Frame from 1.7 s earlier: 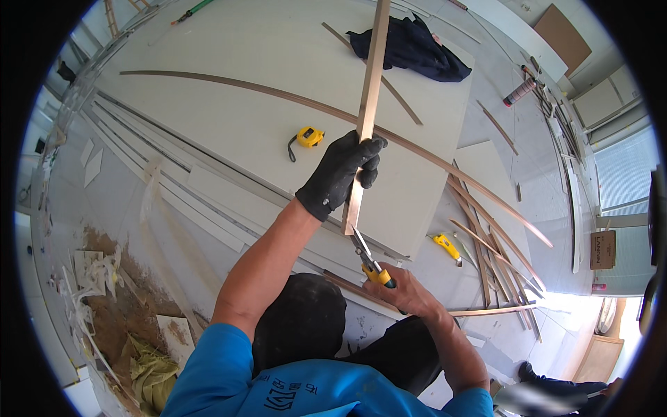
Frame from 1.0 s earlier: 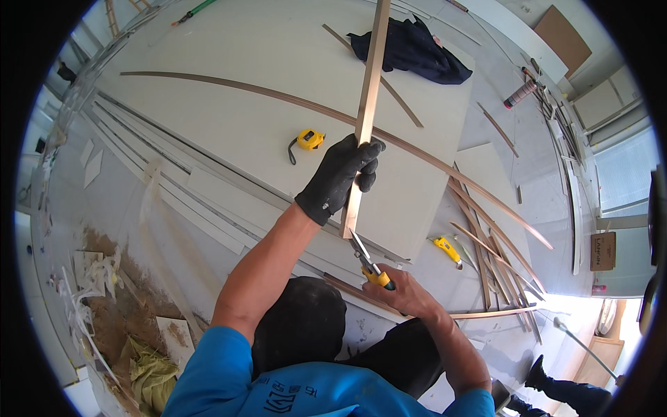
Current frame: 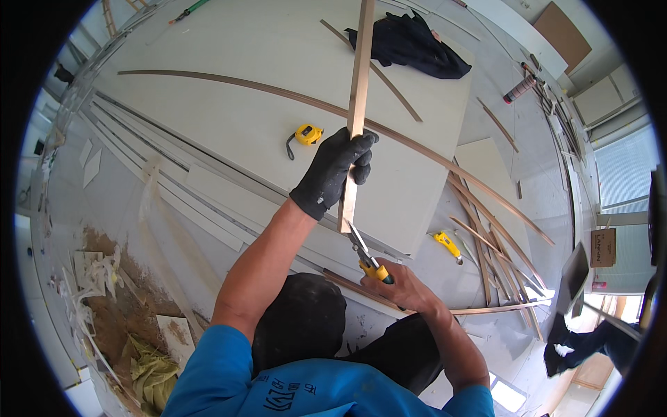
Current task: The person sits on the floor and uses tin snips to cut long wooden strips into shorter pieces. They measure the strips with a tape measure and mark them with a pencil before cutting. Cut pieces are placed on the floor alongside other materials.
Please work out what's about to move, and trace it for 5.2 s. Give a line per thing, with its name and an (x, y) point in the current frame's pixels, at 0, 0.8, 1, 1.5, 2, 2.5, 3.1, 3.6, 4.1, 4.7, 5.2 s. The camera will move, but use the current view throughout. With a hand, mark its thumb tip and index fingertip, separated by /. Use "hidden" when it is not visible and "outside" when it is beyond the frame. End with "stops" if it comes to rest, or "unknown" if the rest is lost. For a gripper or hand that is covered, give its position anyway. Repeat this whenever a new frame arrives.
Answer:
long wooden trim strip: (359, 92) (337, 85) (358, 93) (414, 77) (401, 67) (277, 79) (329, 80) (336, 81) stops
yellow-handled tin snips: (368, 260) (385, 253) (417, 210) (430, 190) (436, 190) (364, 248) (357, 257) (359, 256) stops
left hand: (368, 138)/(374, 142) (352, 134)/(354, 135) (364, 188)/(364, 167) (378, 206)/(379, 197) (387, 194)/(390, 182) (298, 114)/(312, 116) (341, 121)/(353, 126) (348, 125)/(360, 129) stops
right hand: (362, 281)/(370, 274) (377, 271)/(373, 264) (404, 226)/(391, 213) (410, 227)/(403, 191) (414, 226)/(410, 183) (367, 278)/(364, 252) (363, 285)/(357, 258) (366, 285)/(361, 263) (370, 283)/(364, 260) stops

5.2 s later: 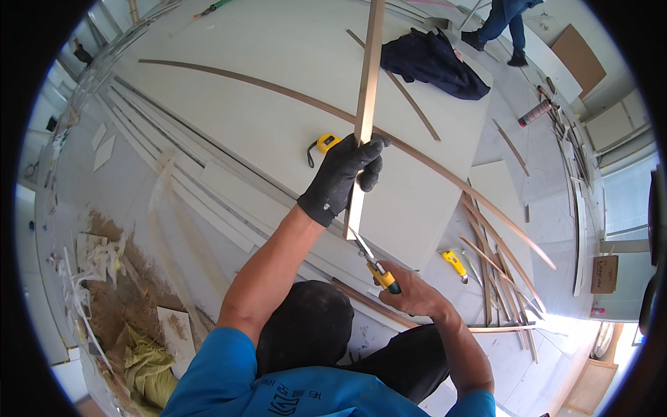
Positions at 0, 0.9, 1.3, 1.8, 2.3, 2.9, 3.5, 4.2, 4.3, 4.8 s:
long wooden trim strip: (367, 94) (359, 92) (359, 91) (360, 92) (364, 93) (359, 92) (363, 71) (353, 81) stops

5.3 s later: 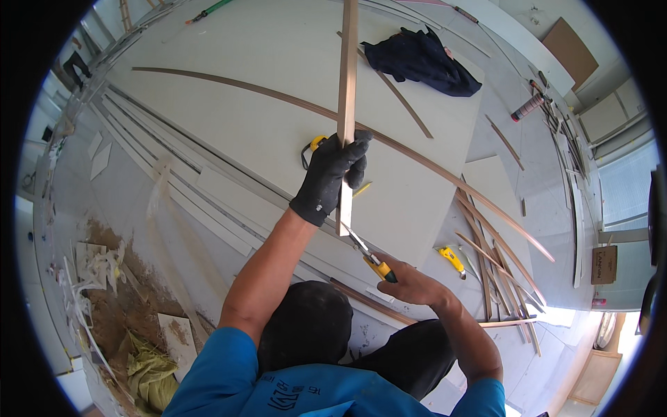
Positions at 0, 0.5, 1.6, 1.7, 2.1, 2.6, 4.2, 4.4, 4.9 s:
long wooden trim strip: (347, 91) (342, 89) (345, 90) (345, 89) (346, 88) (343, 88) (200, 163) (202, 188) (216, 186)
yellow-handled tin snips: (373, 260) (375, 259) (369, 262) (369, 261) (370, 263) (371, 265) (415, 196) (420, 196) (454, 188)
left hand: (362, 143)/(369, 140) (360, 141)/(366, 137) (361, 139)/(366, 141) (361, 140)/(366, 141) (359, 139)/(367, 137) (359, 134)/(368, 133) (370, 170)/(371, 150) (357, 176)/(355, 160) (344, 169)/(343, 151)
right hand: (382, 285)/(375, 252) (382, 286)/(375, 254) (374, 285)/(372, 272) (373, 284)/(374, 275) (371, 281)/(374, 271) (368, 282)/(374, 271) (415, 200)/(425, 190) (418, 195)/(428, 183) (431, 190)/(436, 183)

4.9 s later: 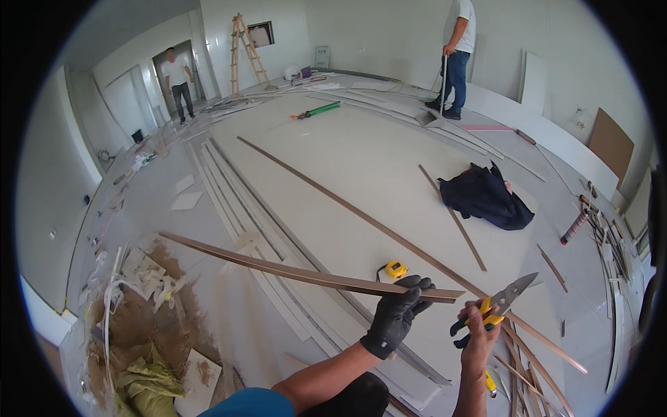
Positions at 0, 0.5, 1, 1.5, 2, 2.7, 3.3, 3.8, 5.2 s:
long wooden trim strip: (316, 278) (341, 296) (336, 298) (322, 301) (331, 306) (380, 321) (387, 311) (392, 315) (395, 335)
yellow-handled tin snips: (492, 309) (492, 306) (488, 307) (488, 312) (479, 311) (512, 374) (469, 400) stops
left hand: (414, 290)/(415, 276) (407, 303)/(408, 282) (403, 303)/(408, 285) (388, 304)/(393, 289) (406, 306)/(410, 294) (333, 294)/(338, 293) (380, 298)/(380, 300) (394, 306)/(395, 310) (389, 258)/(391, 259)
right hand: (474, 310)/(479, 305) (463, 308)/(471, 298) (463, 307)/(470, 301) (465, 310)/(471, 307) (460, 310)/(465, 305) (496, 378)/(496, 384) (478, 401)/(488, 395) (437, 342)/(441, 331) (447, 359)/(453, 352)

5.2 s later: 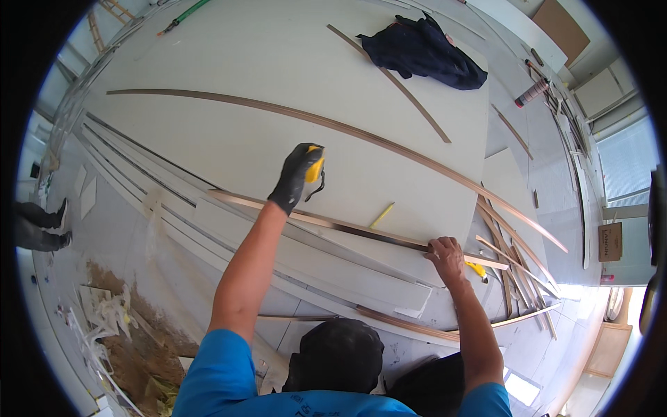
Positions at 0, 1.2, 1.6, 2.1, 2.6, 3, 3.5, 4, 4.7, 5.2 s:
long wooden trim strip: (354, 229) (366, 221) (366, 221) (361, 218) (357, 215) (350, 209) (350, 208) (348, 205) (335, 216) (370, 227)
yellow tape measure: (314, 167) (304, 267) (332, 250) (317, 242) (324, 247) (326, 245) (322, 242) (323, 244) (317, 243) (287, 236)
left hand: (319, 153)/(322, 152) (319, 263)/(315, 262) (339, 243)/(339, 240) (324, 234)/(323, 233) (333, 236)/(328, 238) (336, 236)/(332, 238) (332, 233)/(329, 236) (334, 234)/(328, 237) (329, 237)/(322, 236) (303, 228)/(282, 216)
right hand: (428, 257)/(432, 248) (493, 282)/(491, 279) (493, 258)/(493, 255) (497, 245)/(487, 244) (489, 242)/(481, 239) (472, 238)/(472, 228) (480, 234)/(473, 227) (479, 227)/(471, 222) (475, 234)/(471, 234) (504, 257)/(500, 252)

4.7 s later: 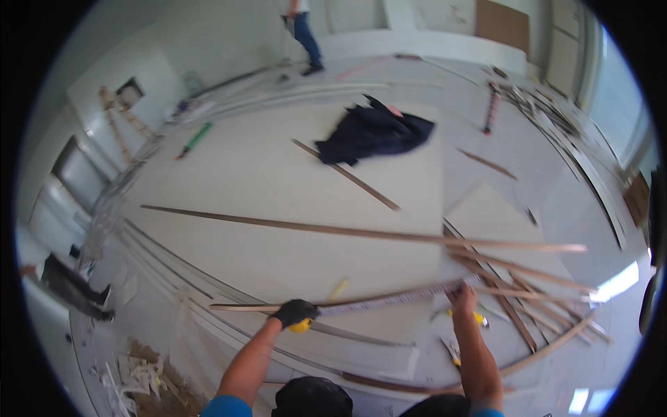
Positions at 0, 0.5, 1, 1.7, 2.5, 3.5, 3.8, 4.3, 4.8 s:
long wooden trim strip: (339, 303) (373, 306) (379, 313) (372, 309) (380, 310) (396, 315) (406, 314) stops
yellow tape measure: (301, 323) (277, 320) (284, 326) (294, 324) (302, 326) (299, 331) stops
yellow pencil: (339, 289) (339, 289) (339, 289) (339, 289) (339, 289) (343, 274) (331, 305) (331, 320) (331, 322)
left hand: (311, 318)/(308, 318) (289, 313)/(274, 307) (298, 316)/(282, 309) (307, 315)/(290, 306) (309, 315)/(292, 302) (310, 319)/(292, 310) stops
right hand: (460, 280)/(456, 282) (509, 289)/(504, 286) (524, 296)/(520, 294) (495, 278)/(493, 276) (505, 277)/(508, 271) (351, 289)/(354, 282) (327, 311)/(332, 310) (330, 320)/(329, 316) (332, 321)/(330, 318)

